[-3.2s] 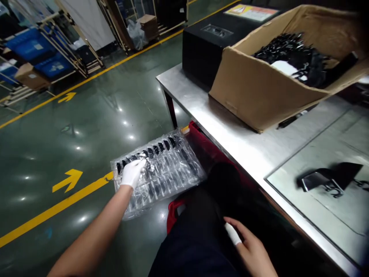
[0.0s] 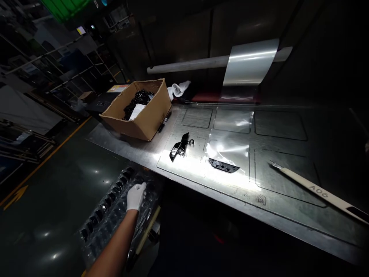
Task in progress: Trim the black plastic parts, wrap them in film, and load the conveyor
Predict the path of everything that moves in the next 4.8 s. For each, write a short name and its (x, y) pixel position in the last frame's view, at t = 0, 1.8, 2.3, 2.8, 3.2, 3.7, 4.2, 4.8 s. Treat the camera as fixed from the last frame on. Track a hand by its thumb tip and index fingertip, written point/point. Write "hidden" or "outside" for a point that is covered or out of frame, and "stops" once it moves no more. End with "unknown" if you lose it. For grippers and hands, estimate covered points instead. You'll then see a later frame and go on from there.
black trapezoid plastic part: (224, 165) (224, 165) (224, 165) (224, 165) (224, 165) (224, 165) (229, 169) (231, 159)
black trapezoid plastic part: hidden hidden hidden hidden (217, 224) (259, 234) (300, 258) (291, 262)
clear film roll with trailing strip: (249, 65) (249, 65) (249, 65) (249, 65) (249, 65) (249, 65) (249, 65) (259, 65)
small black plastic sprue: hidden hidden hidden hidden (228, 229) (253, 235) hidden hidden

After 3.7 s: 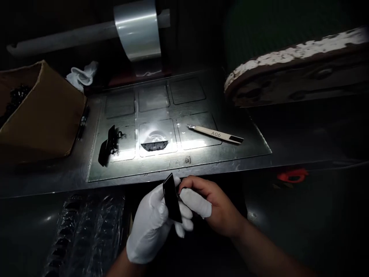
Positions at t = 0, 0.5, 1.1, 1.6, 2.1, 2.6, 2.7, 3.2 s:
black trapezoid plastic part: (155, 145) (160, 145) (159, 135) (163, 158) (157, 156) stops
black trapezoid plastic part: (172, 199) (207, 192) (206, 197) (197, 198) (159, 208) (166, 209) (168, 214) (164, 209)
clear film roll with trailing strip: (137, 31) (137, 31) (139, 34) (141, 34) (138, 39) stops
small black plastic sprue: (179, 196) hidden hidden hidden (170, 196) hidden hidden hidden
left hand: (164, 200)/(179, 181) (159, 147)/(167, 142) (156, 137)/(164, 135) (158, 169)/(166, 161) (153, 197)/(173, 187) (179, 217)/(182, 203) (180, 223)/(184, 209) (162, 202)/(174, 202)
right hand: (186, 194)/(186, 202) (215, 194)/(209, 202) (215, 195)/(211, 204) (206, 197)/(204, 203) (171, 196)/(178, 209) (173, 200)/(169, 198) (175, 205)/(168, 200) (167, 194)/(178, 208)

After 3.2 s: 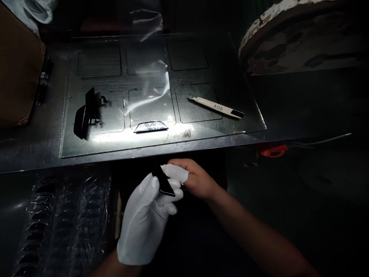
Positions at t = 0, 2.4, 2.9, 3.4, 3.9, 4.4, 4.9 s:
black trapezoid plastic part: (163, 181) hidden hidden hidden (183, 181) stops
cream utility knife marked A06: (216, 107) (216, 107) (216, 107) (210, 111) (191, 178) (188, 175) (186, 177)

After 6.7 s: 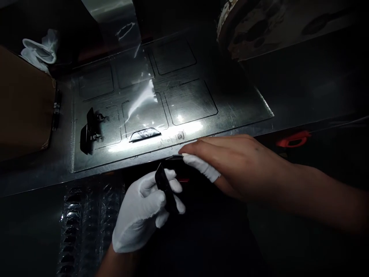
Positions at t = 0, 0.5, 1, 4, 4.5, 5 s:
black trapezoid plastic part: (165, 189) (159, 187) (155, 182) hidden hidden (173, 181)
cream utility knife marked A06: (180, 157) (170, 175) (175, 182) (221, 102) stops
orange air blow gun: (293, 140) (293, 140) (293, 140) hidden (342, 173) (296, 141)
left hand: (167, 188)/(176, 175) (157, 188)/(167, 168) (154, 183)/(158, 166) unknown
right hand: (199, 163)/(185, 164) (195, 176)/(179, 178) (201, 181)/(182, 182) unknown

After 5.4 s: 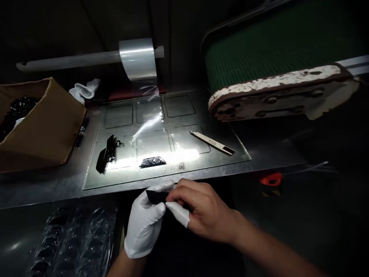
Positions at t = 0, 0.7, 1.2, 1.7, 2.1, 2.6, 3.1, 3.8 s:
black trapezoid plastic part: (153, 162) (153, 162) (153, 162) (153, 162) (153, 162) (153, 162) (153, 162) (128, 195)
black trapezoid plastic part: (158, 197) (148, 150) stops
cream utility knife marked A06: (212, 143) hidden hidden (210, 143) (171, 143) (150, 150) (210, 140) (217, 138)
left hand: (166, 202)/(165, 186) (124, 180)/(122, 169) (120, 174)/(123, 167) (115, 171)/(112, 163) (135, 157)/(136, 153) (138, 158)/(140, 151) (139, 159)/(143, 156) (126, 190)/(132, 190)
right hand: (175, 208)/(169, 204) (165, 150)/(161, 150) (170, 150)/(170, 149) (228, 152)/(211, 141) (187, 147)/(175, 141) (168, 150)/(150, 150) (235, 146)/(211, 136) (205, 163)/(197, 155)

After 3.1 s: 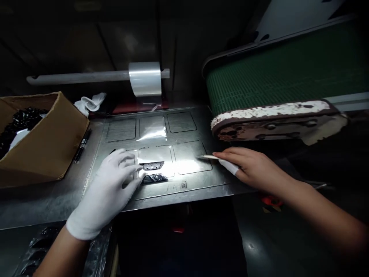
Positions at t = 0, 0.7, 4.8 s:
black trapezoid plastic part: (155, 178) (129, 218) hidden
left hand: (141, 177)/(145, 172) (128, 213)/(135, 214) unknown
right hand: (236, 165)/(212, 153) (209, 184)/(201, 175) outside

